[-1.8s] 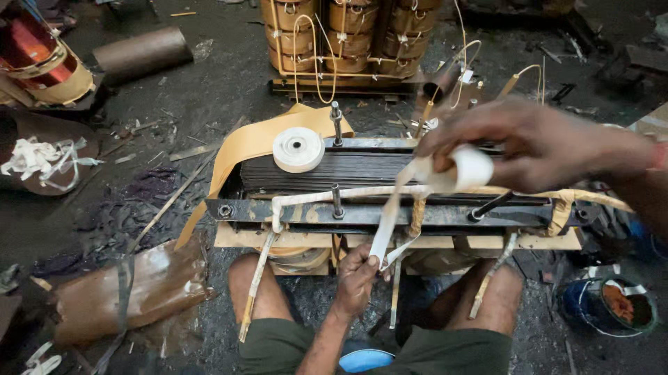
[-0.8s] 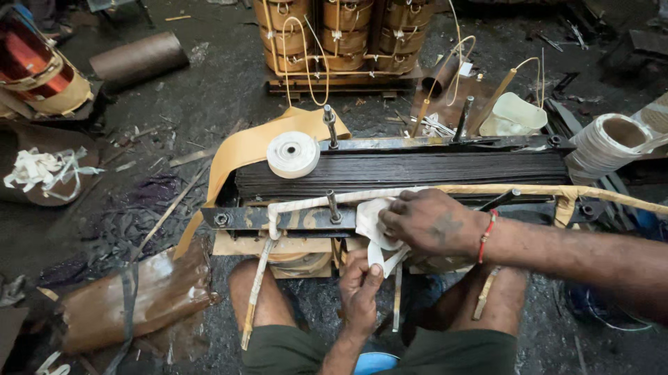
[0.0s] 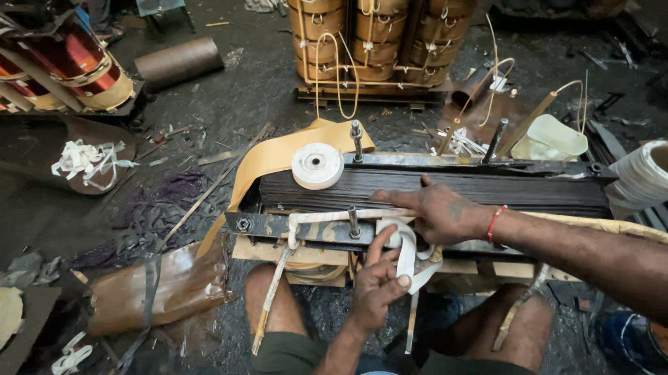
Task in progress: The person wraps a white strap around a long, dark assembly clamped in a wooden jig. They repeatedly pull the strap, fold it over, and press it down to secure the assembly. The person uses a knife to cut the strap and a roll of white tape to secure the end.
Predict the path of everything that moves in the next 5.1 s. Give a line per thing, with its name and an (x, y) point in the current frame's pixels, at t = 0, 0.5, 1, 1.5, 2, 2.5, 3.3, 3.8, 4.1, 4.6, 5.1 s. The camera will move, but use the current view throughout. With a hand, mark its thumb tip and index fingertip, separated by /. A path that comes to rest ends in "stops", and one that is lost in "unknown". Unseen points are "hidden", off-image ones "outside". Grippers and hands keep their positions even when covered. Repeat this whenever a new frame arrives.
long white cloth strap: (403, 242) (421, 249) (422, 255) (420, 228) (416, 234) (459, 219) (471, 243) (507, 293) (527, 298) (464, 246) (450, 232)
left hand: (405, 279)/(407, 284) (415, 273)/(405, 284) (418, 263)/(410, 276) (403, 261)/(401, 272) (404, 253)/(406, 265) (391, 257)/(396, 261) (398, 250)/(398, 256) (404, 245)/(389, 234) (401, 239)/(394, 229) (403, 241)/(400, 230) (396, 236)/(398, 227)
right hand: (421, 225)/(373, 191) (415, 230)/(389, 196) (421, 232)/(389, 188) (448, 197)/(437, 175) (531, 167)/(522, 142) (480, 245)/(481, 235) (485, 266)/(491, 259) (613, 369)/(638, 360) (448, 271)/(471, 250) (466, 251)/(462, 232) (458, 249)/(456, 231)

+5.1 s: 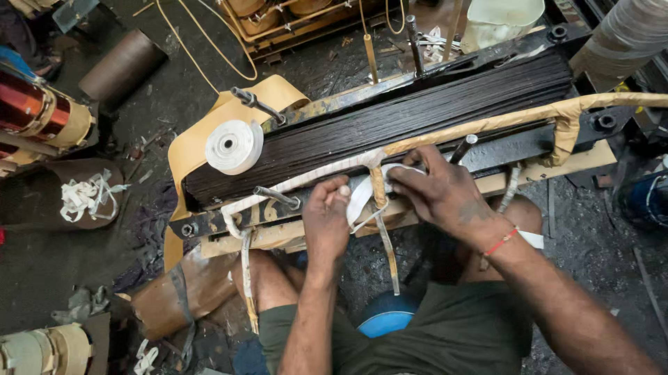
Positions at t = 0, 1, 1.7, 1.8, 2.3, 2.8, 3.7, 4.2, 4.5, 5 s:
long white cloth strap: (395, 172) (403, 184) (400, 181) (408, 187) (464, 182) (447, 180) (483, 193) (478, 199) (477, 177) (486, 203)
left hand: (345, 191)/(346, 180) (347, 210)/(339, 193) (351, 212)/(346, 194) (353, 212)/(348, 198) (345, 207)/(337, 188) (380, 213)/(364, 196) (388, 205)/(376, 200) (392, 205)/(373, 207) (388, 205)/(374, 206) (386, 202)/(367, 204)
right hand: (401, 190)/(390, 173) (397, 186)/(397, 168) (411, 177)/(421, 180) (420, 184)/(431, 186) (476, 184)/(490, 181) (471, 185)/(480, 177) (522, 185)/(538, 193) (526, 195)/(548, 198) (533, 170)/(561, 164) (547, 212)/(586, 215)

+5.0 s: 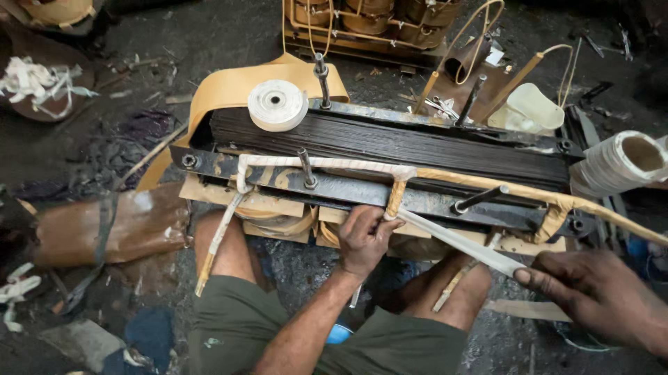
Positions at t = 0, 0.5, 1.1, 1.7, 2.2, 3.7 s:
long white cloth strap: (485, 254) (487, 259) (415, 252) (334, 261) (346, 275) (114, 298)
left hand: (400, 220)/(382, 215) (395, 218)/(385, 215) (404, 240)/(385, 216) (354, 209)/(359, 200) (293, 210)/(307, 201) (299, 277)/(298, 278)
right hand: (528, 282)/(557, 296) (543, 289)/(547, 295) (426, 291)/(437, 311) outside/(393, 358) (406, 360)/(386, 277) (102, 328)/(77, 311)

